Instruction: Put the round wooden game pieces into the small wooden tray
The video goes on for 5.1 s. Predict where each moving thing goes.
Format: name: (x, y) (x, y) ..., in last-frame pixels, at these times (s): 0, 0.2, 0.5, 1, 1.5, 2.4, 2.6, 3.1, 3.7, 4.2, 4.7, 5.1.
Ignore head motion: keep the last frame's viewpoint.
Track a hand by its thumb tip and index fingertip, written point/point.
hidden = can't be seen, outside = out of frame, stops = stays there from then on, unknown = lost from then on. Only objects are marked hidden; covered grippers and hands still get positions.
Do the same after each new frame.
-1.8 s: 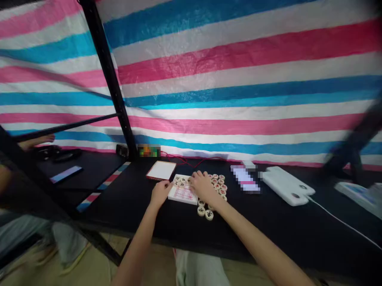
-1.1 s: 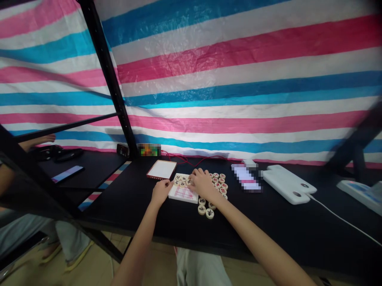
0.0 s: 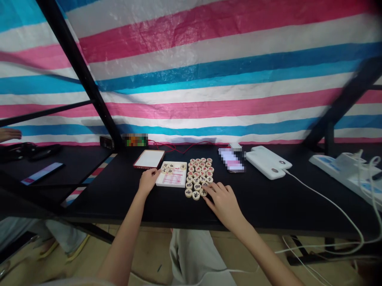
round wooden chess piece: (171, 170) (171, 170) (171, 170) (170, 169) (174, 175) (208, 191) (208, 192) (208, 192) hidden hidden (209, 193) (209, 193)
round wooden chess piece: (171, 166) (171, 166) (171, 166) (171, 166) (171, 166) (171, 166) (171, 166) (171, 166) (171, 166) (175, 171) (179, 176) (201, 181)
right hand: (206, 195)/(202, 187) (205, 195)/(201, 189) (205, 191)/(201, 185) (171, 172)/(172, 168) (172, 178)/(175, 174) (209, 194)/(209, 190) (211, 193)/(209, 190) (212, 195)/(209, 192) (176, 170)/(174, 166) (174, 169)/(174, 165) (179, 179)/(179, 174) (203, 184)/(201, 178)

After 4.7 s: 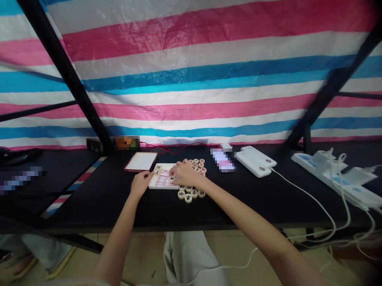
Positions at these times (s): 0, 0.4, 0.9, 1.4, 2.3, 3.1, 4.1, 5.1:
round wooden chess piece: (172, 178) (195, 182) (197, 205) (179, 203) stops
round wooden chess piece: (158, 172) (158, 172) (158, 172) (158, 172) (158, 174) (195, 202) (188, 205) (188, 205)
round wooden chess piece: (176, 168) (176, 168) (176, 168) (176, 168) (176, 168) (176, 168) (177, 170) (199, 198)
right hand: (172, 181)/(173, 176) (196, 185)/(194, 180) (199, 211)/(192, 201) (183, 204)/(180, 203) (157, 177)/(156, 172) (197, 207)/(194, 201) (176, 174)/(175, 169) (201, 200)/(197, 201)

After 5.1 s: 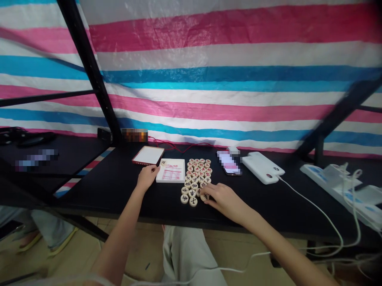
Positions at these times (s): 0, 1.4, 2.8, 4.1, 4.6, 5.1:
shallow white square tray: (171, 171) (171, 171) (171, 171) (171, 171) (166, 172) (122, 178)
folded red-lined paper game board: (172, 171) (172, 171) (172, 171) (166, 171) (183, 148) (166, 162)
round wooden chess piece: (164, 163) (163, 163) (208, 202) stops
left hand: (160, 167)/(157, 175) (159, 167)/(156, 175) (160, 167)/(156, 175) (159, 167)/(157, 175) (151, 171)/(151, 174) (103, 178)/(103, 181)
right hand: (206, 198)/(202, 198) (162, 165)/(163, 162) (178, 176)/(176, 173) (170, 174)/(169, 175) (180, 146)/(181, 148) (165, 170)/(167, 171)

